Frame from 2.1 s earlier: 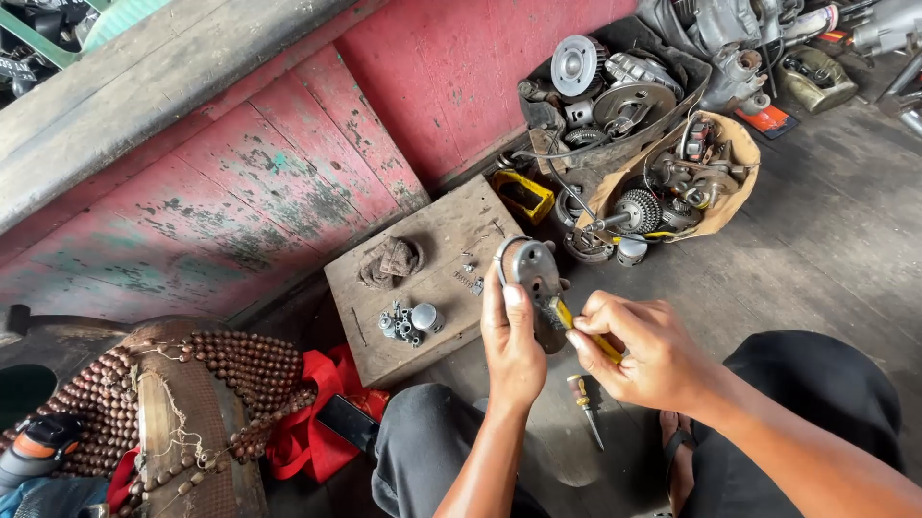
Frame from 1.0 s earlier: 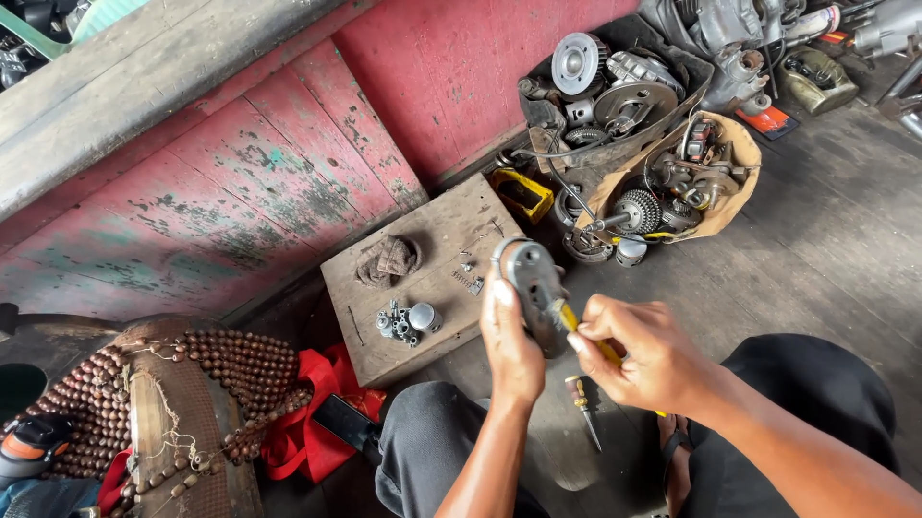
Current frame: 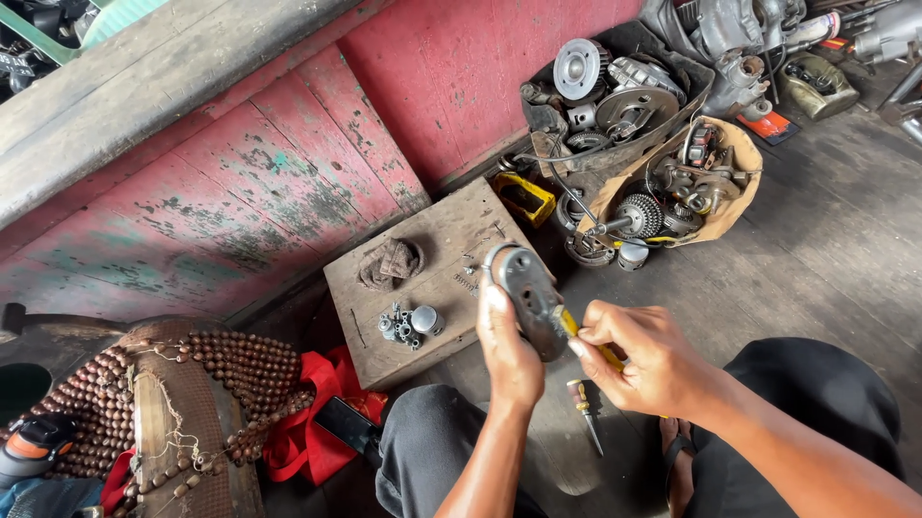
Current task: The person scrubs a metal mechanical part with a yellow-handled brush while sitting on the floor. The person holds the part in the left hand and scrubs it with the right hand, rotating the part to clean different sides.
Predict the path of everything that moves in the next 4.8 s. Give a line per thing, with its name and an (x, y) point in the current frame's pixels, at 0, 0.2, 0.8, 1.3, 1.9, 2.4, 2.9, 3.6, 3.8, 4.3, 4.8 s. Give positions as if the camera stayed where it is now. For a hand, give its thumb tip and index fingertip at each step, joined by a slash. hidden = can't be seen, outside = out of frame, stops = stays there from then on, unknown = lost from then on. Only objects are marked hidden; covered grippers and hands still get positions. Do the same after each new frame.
oval metal mechanical part: (529, 296) (527, 296) (524, 296) (527, 295) (520, 280) (535, 279) (531, 281) (549, 278) (536, 276) (548, 279) (540, 285)
left hand: (496, 289)/(508, 248) (492, 289)/(502, 248) (487, 293)/(497, 252) (490, 291)/(525, 271) (499, 293)/(497, 238) (506, 286)/(526, 248) (496, 285)/(521, 256) (523, 296)/(540, 258) (506, 293)/(518, 252) (524, 295)/(538, 257) (500, 295)/(537, 247)
right hand: (579, 337)/(590, 348) (578, 337)/(589, 348) (580, 336)/(591, 349) (580, 329)/(606, 336) (578, 334)/(602, 339) (569, 351)/(589, 350) (568, 355)/(590, 357) (574, 344)/(597, 349) (569, 344)/(591, 349) (575, 338)/(598, 342) (578, 332)/(599, 336)

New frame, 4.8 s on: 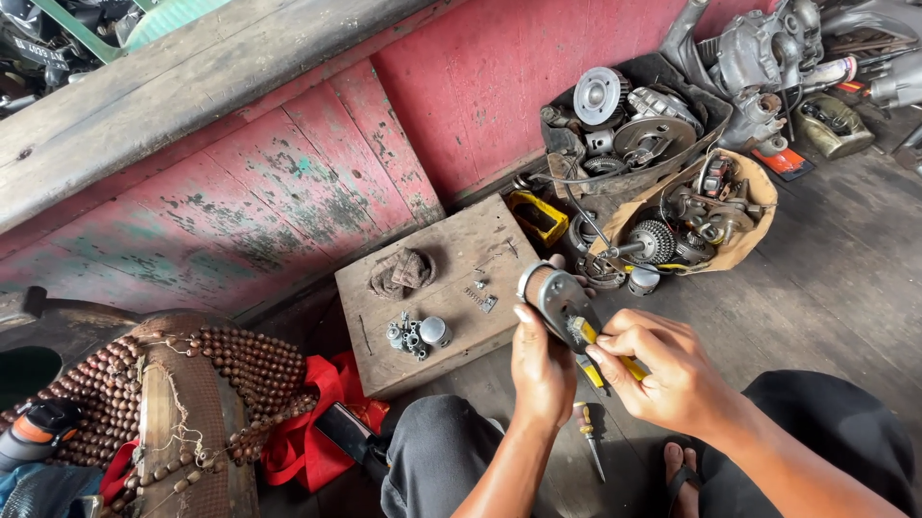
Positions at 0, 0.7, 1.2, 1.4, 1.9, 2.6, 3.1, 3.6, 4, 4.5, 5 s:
oval metal mechanical part: (559, 301) (546, 298) (552, 300) (553, 301) (538, 300) (563, 301) (559, 299) (544, 298) (554, 299) (545, 301) (553, 301)
yellow-handled brush: (624, 361) (588, 343) stops
left hand: (519, 308)/(557, 264) (509, 308)/(530, 258) (512, 309)/(548, 261) (515, 307)/(553, 261) (493, 308)/(529, 262) (528, 309)/(564, 265) (518, 307)/(557, 262) (503, 307)/(536, 259) (514, 306)/(551, 261) (506, 310)/(535, 262) (514, 310)/(547, 266)

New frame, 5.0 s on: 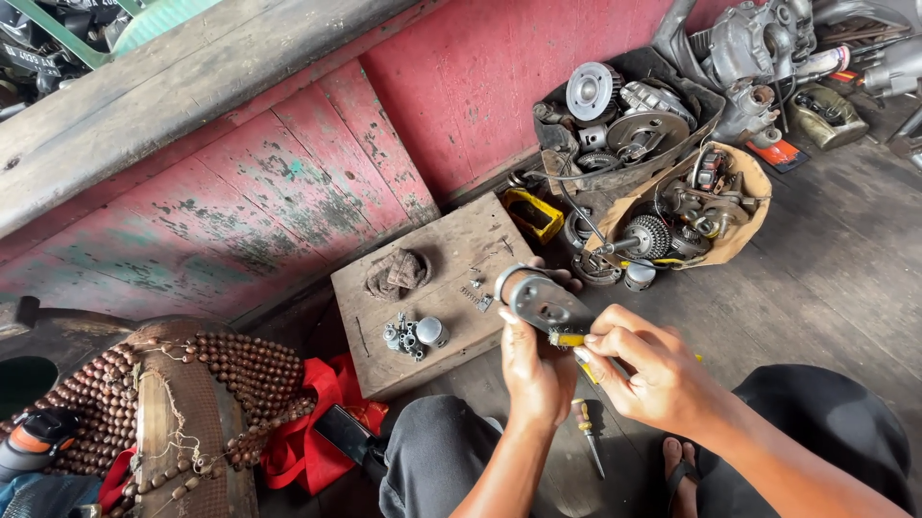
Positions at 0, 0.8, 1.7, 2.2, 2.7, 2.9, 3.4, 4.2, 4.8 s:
oval metal mechanical part: (543, 301) (533, 299) (532, 300) (533, 298) (538, 299) (550, 300) (541, 297) (553, 303) (521, 301)
left hand: (504, 311)/(537, 266) (495, 311)/(523, 263) (495, 313)/(523, 264) (493, 309)/(518, 260) (498, 309)/(529, 262) (513, 311)/(546, 263) (500, 309)/(535, 265) (511, 308)/(553, 271) (476, 304)/(509, 258)

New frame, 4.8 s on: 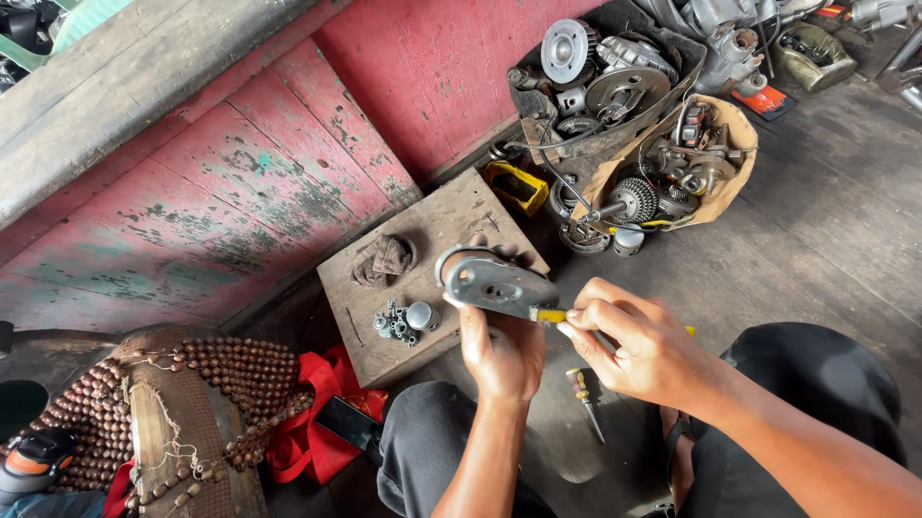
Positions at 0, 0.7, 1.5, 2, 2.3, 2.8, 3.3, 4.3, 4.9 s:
oval metal mechanical part: (497, 285) (527, 285) (529, 286) (501, 286) (529, 287) (522, 287) (537, 288) (532, 288) (543, 287)
yellow-handled brush: (562, 317) (564, 314) (565, 311) (565, 309) (568, 309) (570, 309) (575, 302) (578, 298) (590, 289)
left hand: (450, 292)/(482, 241) (490, 295)/(531, 255) (490, 293)/(528, 252) (461, 295)/(488, 252) (488, 293)/(527, 249) (482, 296)/(518, 250) (496, 293)/(537, 248) (489, 291)/(529, 251) (504, 297)/(531, 261)
right hand: (570, 323)/(579, 336) (570, 320)/(582, 333) (572, 317)/(581, 329) (573, 316)/(586, 326) (575, 314)/(585, 327) (577, 314)/(588, 326) (580, 305)/(590, 320) (586, 303)/(595, 315) (591, 293)/(603, 305)

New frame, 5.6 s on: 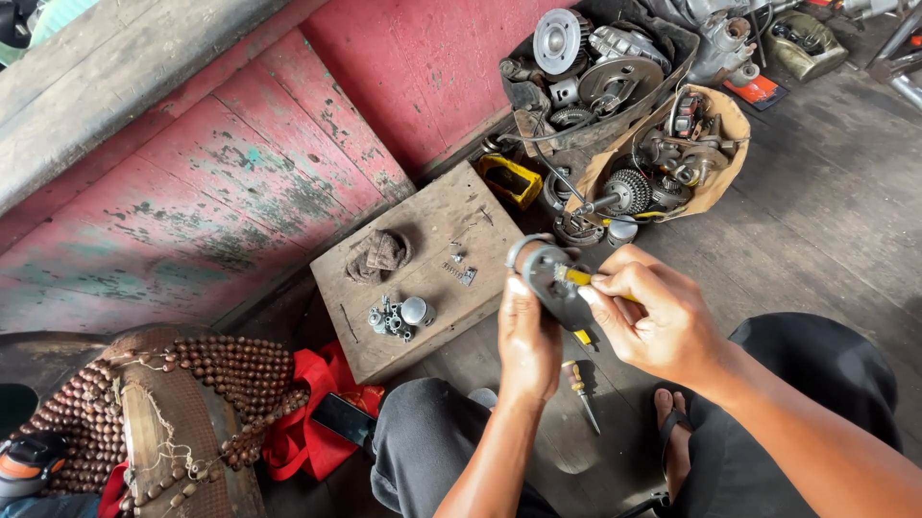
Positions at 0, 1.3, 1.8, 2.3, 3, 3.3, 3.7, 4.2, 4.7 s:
oval metal mechanical part: (555, 281) (551, 293) (548, 294) (572, 310) (560, 310) stops
yellow-handled brush: (588, 281) (622, 298) (610, 303) (624, 297) (639, 243) (629, 273) (649, 258) stops
left hand: (518, 280)/(548, 246) (517, 272)/(544, 256) (509, 272)/(535, 250) (543, 276)/(573, 270) (529, 270)/(575, 282) (531, 267)/(569, 265) (532, 263)/(575, 269) (533, 270)/(573, 280) (527, 269)/(573, 285)
right hand: (589, 281)/(601, 293) (593, 287)/(607, 300) (582, 291)/(597, 303) (594, 278)/(610, 294) (624, 242)/(630, 240) (590, 280)/(583, 286) (600, 263)/(599, 274) (596, 274)/(593, 285) (598, 268)/(593, 278)

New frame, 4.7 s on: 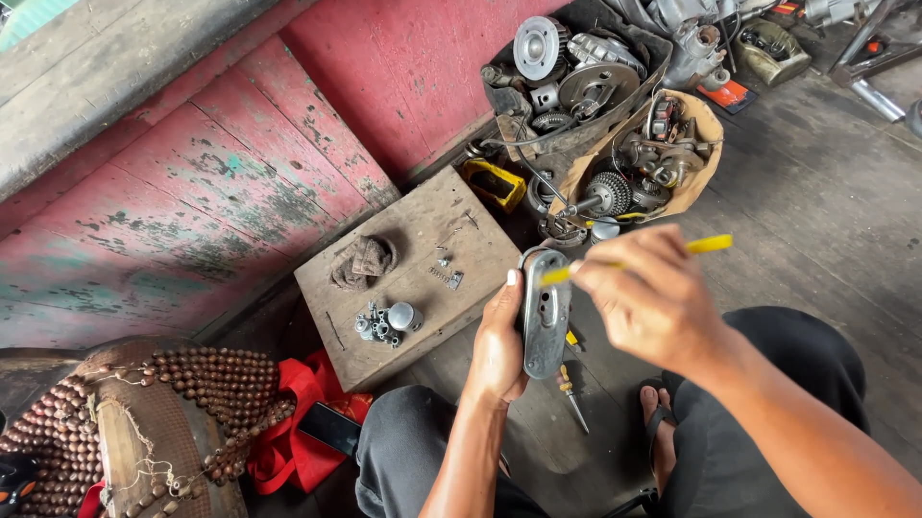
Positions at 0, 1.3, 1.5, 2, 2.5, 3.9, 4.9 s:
oval metal mechanical part: (545, 314) (539, 311) (548, 312) (546, 311) (548, 309) (560, 304) (567, 300)
left hand: (515, 272)/(560, 287) (515, 277)/(536, 236) (524, 281)/(543, 236) (525, 282)/(542, 236) (524, 283)/(536, 244) (538, 289)/(558, 260) (550, 286)/(553, 245)
right hand: (584, 270)/(579, 280) (600, 254)/(595, 257) (582, 274)/(579, 281) (597, 257)/(588, 264) (598, 264)/(589, 267) (613, 260)/(617, 244) (598, 260)/(616, 245)

